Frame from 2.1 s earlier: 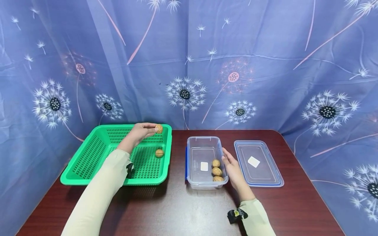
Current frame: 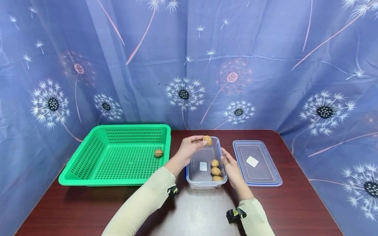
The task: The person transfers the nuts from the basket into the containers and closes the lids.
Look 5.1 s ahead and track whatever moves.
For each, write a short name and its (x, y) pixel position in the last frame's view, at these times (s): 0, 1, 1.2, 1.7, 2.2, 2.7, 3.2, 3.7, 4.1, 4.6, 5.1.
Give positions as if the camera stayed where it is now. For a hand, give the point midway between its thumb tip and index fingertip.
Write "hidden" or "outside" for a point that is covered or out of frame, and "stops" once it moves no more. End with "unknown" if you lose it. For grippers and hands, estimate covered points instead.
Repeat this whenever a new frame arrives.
brown walnut: (207, 141) (212, 153) (213, 154) stops
left hand: (208, 140) (214, 152) (214, 153) (215, 155) (215, 153) (214, 144) (210, 123) (182, 108) (165, 112) (160, 126) (160, 143)

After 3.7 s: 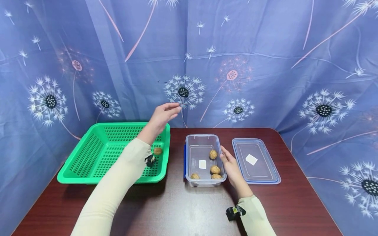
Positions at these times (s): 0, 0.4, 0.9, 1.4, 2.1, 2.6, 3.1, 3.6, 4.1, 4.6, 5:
brown walnut: (158, 151) (158, 151) (158, 151) (158, 151) (157, 151) (157, 149) (158, 141) (160, 134) (167, 129) (178, 126) (197, 127)
left hand: (182, 106) (165, 110) (159, 124) (159, 141) (159, 150) (159, 149) (160, 140) (161, 133) (169, 129) (179, 125) (198, 126)

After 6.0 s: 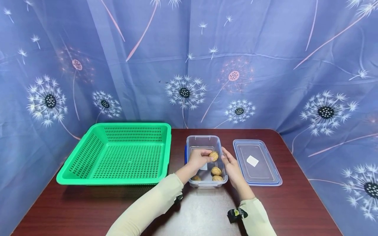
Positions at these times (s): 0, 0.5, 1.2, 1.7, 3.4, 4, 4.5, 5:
clear plastic lid with blue rim: (257, 162) (257, 162) (257, 162) (257, 162) (256, 161) (256, 161) (257, 160) (256, 152)
left hand: (215, 156) (215, 161) (215, 162) (215, 159) (250, 173) (251, 176) (253, 175) (254, 169)

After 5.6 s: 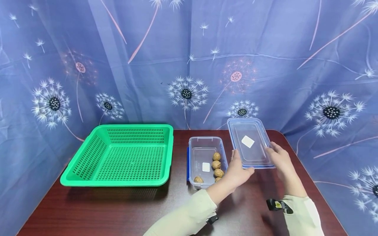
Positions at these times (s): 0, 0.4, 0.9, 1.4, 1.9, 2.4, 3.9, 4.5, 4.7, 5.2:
clear plastic lid with blue rim: (252, 142) (239, 139) (224, 136) (212, 133) (208, 130) (208, 129) (213, 145) (210, 157) (209, 157) (209, 160)
left hand: (246, 159) (234, 155) (215, 153) (201, 150) (192, 145) (193, 140) (192, 143) (194, 150) stops
right hand: (271, 144) (258, 143) (243, 140) (232, 138) (229, 136) (230, 130) (235, 136) (226, 146) stops

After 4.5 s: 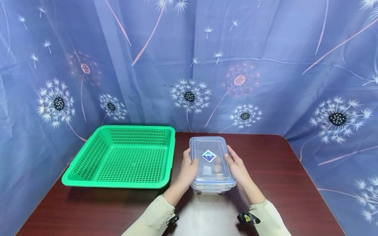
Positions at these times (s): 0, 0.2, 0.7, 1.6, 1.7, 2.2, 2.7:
left hand: (195, 153) (195, 153) (195, 156) (193, 158) (191, 159) (192, 159) (193, 162)
right hand: (228, 149) (227, 149) (227, 152) (228, 156) (228, 159) stops

